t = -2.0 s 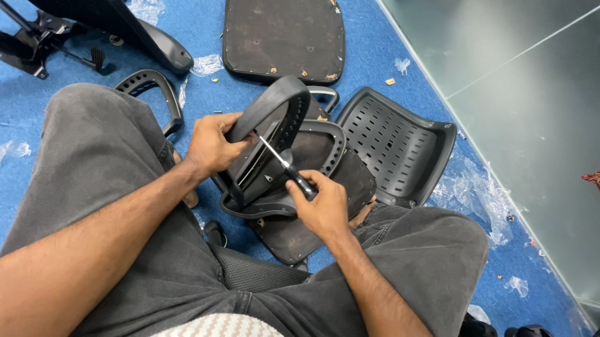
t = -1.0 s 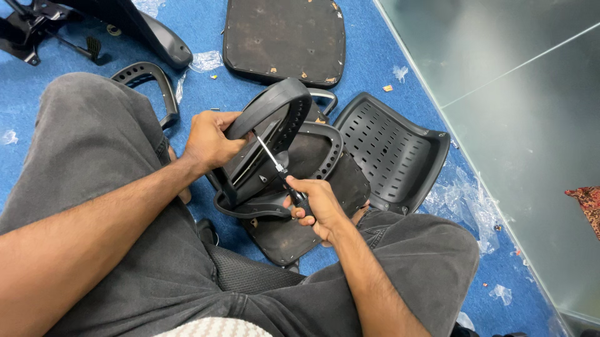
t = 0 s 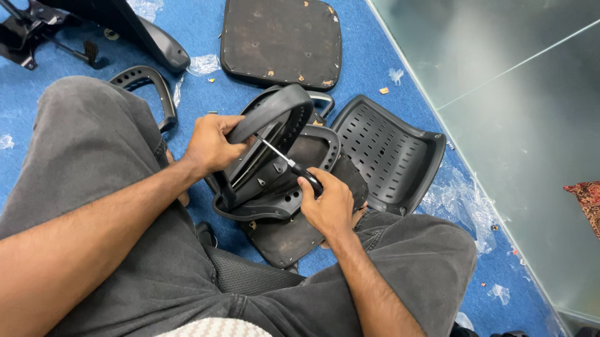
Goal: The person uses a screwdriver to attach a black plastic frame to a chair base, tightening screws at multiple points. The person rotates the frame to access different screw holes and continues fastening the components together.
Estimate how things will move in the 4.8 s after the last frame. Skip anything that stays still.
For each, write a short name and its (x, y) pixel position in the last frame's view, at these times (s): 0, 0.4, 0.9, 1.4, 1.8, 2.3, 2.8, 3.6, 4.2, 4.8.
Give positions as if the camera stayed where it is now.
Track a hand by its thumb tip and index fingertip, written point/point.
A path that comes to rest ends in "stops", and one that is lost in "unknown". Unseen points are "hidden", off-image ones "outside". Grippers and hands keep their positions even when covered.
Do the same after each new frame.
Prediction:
black-handled screwdriver: (292, 165) (291, 168) (288, 172) (284, 172) (289, 166) (292, 171) (297, 158) (309, 157) (280, 146) (283, 147)
black plastic loop armrest frame: (265, 139) (267, 139) (268, 139) (267, 139) (268, 137) (267, 140) (266, 135) (267, 133) (264, 123) (265, 121)
left hand: (250, 140)/(258, 123) (252, 140)/(260, 121) (252, 141)/(261, 124) (254, 142)/(261, 127) (255, 138)/(254, 120) (255, 143)/(258, 126) (256, 138)/(261, 117) (270, 130)/(266, 111) (253, 119)/(250, 102) (248, 118)/(245, 103)
right hand: (301, 182)/(306, 178) (296, 186)/(305, 179) (295, 185)/(296, 192) (293, 183)/(287, 192) (293, 183)/(298, 177) (297, 179)/(298, 181) (304, 175)/(308, 168) (311, 172)/(321, 168) (286, 156)/(286, 160) (292, 154)/(289, 163)

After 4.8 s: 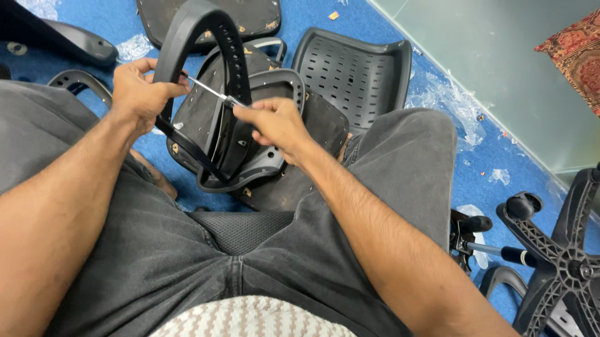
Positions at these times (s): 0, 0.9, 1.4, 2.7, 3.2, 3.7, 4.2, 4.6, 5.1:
black-handled screwdriver: (230, 100) (236, 96) (237, 103) (244, 109) (302, 96) (316, 67) (286, 63) (242, 106) (254, 105)
black plastic loop armrest frame: (206, 84) (210, 79) (212, 84) (215, 82) (245, 105) (270, 93) (248, 95) (236, 115) (244, 121)
left hand: (186, 87)/(176, 71) (194, 88)/(185, 71) (201, 86)/(191, 71) (208, 86)/(192, 70) (266, 113)/(249, 102) (266, 131)/(262, 117) (221, 126)/(242, 105) (218, 50)/(241, 83) (209, 69)/(244, 101)
right hand: (242, 104)/(244, 115) (246, 105)/(248, 100) (248, 118)/(255, 116) (254, 126)/(259, 138) (308, 61)/(284, 94) (304, 42)/(281, 59) (247, 86)/(243, 92) (214, 154)/(228, 147) (222, 132)/(240, 144)

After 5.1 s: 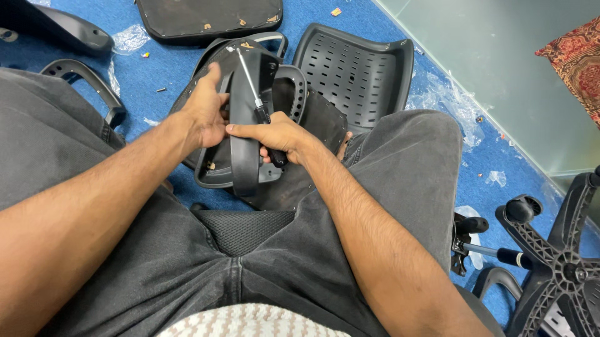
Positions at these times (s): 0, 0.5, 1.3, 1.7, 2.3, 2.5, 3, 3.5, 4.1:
black-handled screwdriver: (260, 105) (252, 110) (261, 102) (274, 103) (263, 116) (261, 118) (243, 126) (246, 124) (283, 89)
black plastic loop armrest frame: (247, 120) (254, 124) (252, 124) (254, 120) (252, 118) (252, 118) (248, 131) (255, 135) (249, 141)
left hand: (214, 66)/(247, 100) (244, 118)/(258, 119) (252, 121)/(264, 127) (219, 103)/(219, 114) (208, 144)/(202, 144) (208, 142)/(200, 142) (196, 93)/(196, 98) (237, 82)/(245, 88) (253, 93)/(255, 95)
right hand: (227, 130)/(243, 143) (232, 142)/(255, 149) (236, 118)/(245, 135) (240, 114)/(248, 128) (230, 132)/(242, 151) (228, 136)/(244, 152) (220, 151)/(248, 160) (222, 152)/(246, 152) (257, 104)/(258, 108)

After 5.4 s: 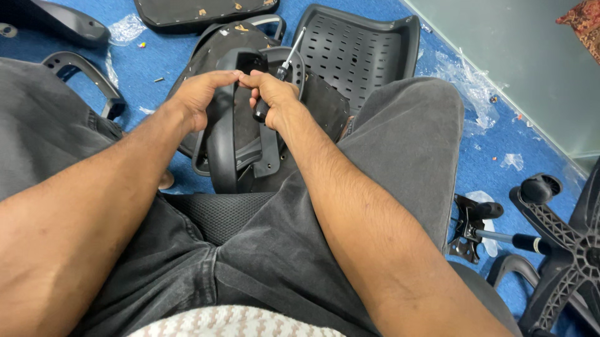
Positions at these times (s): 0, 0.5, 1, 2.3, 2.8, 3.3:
black-handled screwdriver: (281, 73) (284, 74) (292, 81) (289, 83) (295, 83) (302, 80)
left hand: (237, 73)/(240, 73) (241, 73)/(241, 73) (250, 73)/(254, 73) (251, 91)/(255, 89) (256, 91)/(235, 75) (226, 106)/(213, 102)
right hand: (243, 79)/(249, 73) (246, 79)/(254, 74) (259, 75)/(263, 75) (259, 88)/(259, 89) (267, 89)/(268, 91) (275, 85)/(277, 89)

